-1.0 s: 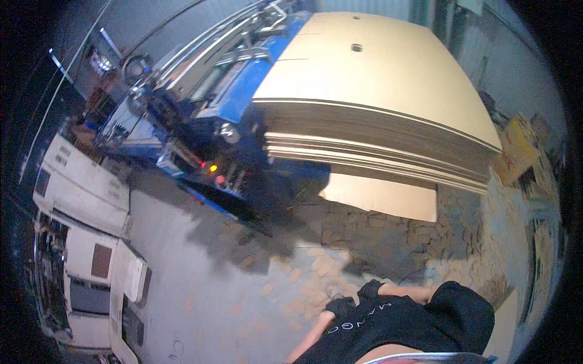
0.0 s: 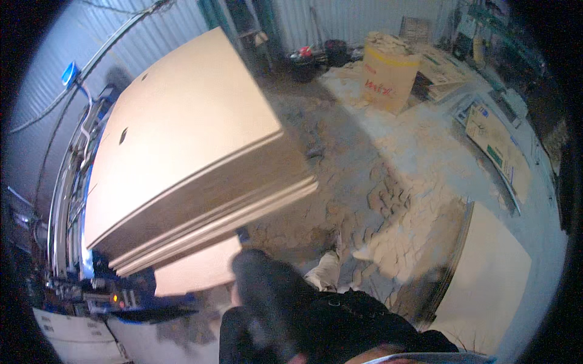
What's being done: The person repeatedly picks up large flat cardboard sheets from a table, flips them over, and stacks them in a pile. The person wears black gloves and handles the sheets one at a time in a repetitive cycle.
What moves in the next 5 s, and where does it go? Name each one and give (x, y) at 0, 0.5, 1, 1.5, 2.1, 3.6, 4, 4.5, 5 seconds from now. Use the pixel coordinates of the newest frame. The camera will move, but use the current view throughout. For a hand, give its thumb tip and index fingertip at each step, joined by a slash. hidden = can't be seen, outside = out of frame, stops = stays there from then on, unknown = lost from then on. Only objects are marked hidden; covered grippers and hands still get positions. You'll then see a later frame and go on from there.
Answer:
large cardboard sheet with two handle holes: (178, 118) (178, 118) (178, 118) (178, 118) (178, 118) (163, 119) (170, 118) (169, 117) (167, 113)
left hand: (347, 268)/(356, 239) (370, 153)/(372, 145) (287, 80)/(285, 74) (230, 72)/(221, 64) (230, 55)/(220, 60) (221, 76)/(223, 75) (229, 72)/(229, 76) (225, 69)/(231, 68) (226, 65)/(226, 68)

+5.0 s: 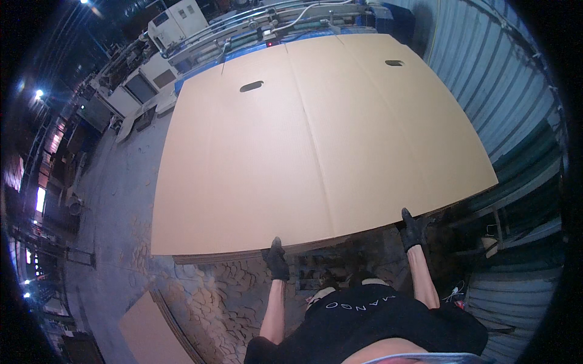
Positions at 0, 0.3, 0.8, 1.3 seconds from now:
right hand: (405, 209)/(405, 204) (408, 214)/(404, 209) (409, 215)/(411, 207) (426, 212)/(420, 216)

